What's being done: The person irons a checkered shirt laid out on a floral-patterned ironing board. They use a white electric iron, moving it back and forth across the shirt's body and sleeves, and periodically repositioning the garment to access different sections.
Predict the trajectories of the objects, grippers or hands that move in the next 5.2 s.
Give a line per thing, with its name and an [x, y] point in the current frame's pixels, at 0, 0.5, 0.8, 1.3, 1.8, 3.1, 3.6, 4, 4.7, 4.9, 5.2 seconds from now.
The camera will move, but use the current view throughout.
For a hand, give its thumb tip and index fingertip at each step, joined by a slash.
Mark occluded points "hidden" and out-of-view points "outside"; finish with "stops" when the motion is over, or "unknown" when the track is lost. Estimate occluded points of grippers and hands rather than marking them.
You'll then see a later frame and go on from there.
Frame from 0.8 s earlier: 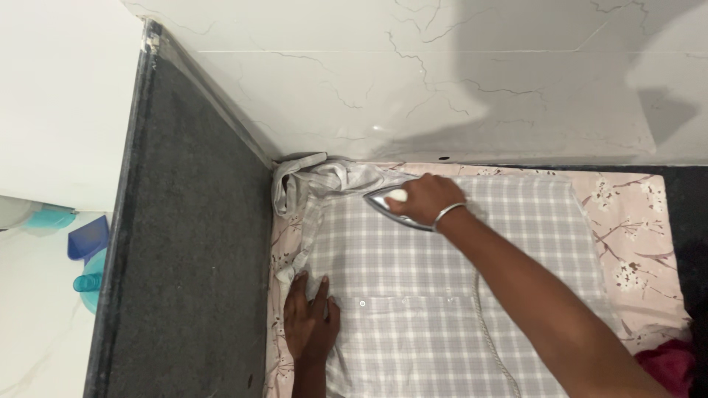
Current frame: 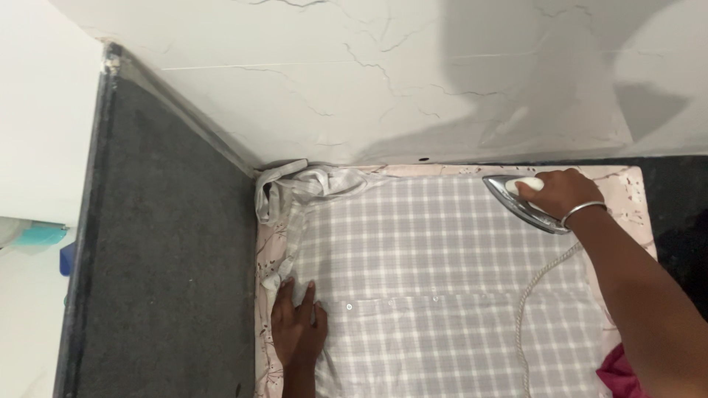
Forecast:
white electric iron: [531, 199] [555, 258] [565, 262] [514, 313] [620, 331] [664, 302] [670, 300] [667, 295] [673, 299] stops
left hand: [314, 303]/[310, 285] [315, 301]/[307, 284] [361, 303]/[347, 279] [396, 343]/[379, 307] [381, 357]/[364, 320] [384, 378]/[359, 350] [383, 376]/[359, 350] [387, 382]/[363, 352] [356, 358]/[341, 338] [306, 326]/[262, 326] [305, 311]/[294, 327]
right hand: [517, 187]/[537, 188] [543, 245]/[557, 247] [567, 258]/[571, 248] [524, 328]/[524, 310] [621, 348]/[634, 337] [638, 314]/[655, 310] [645, 313]/[661, 302] [645, 310]/[660, 298] [563, 334]/[576, 318] [508, 341]/[508, 323] [487, 355]/[486, 338]

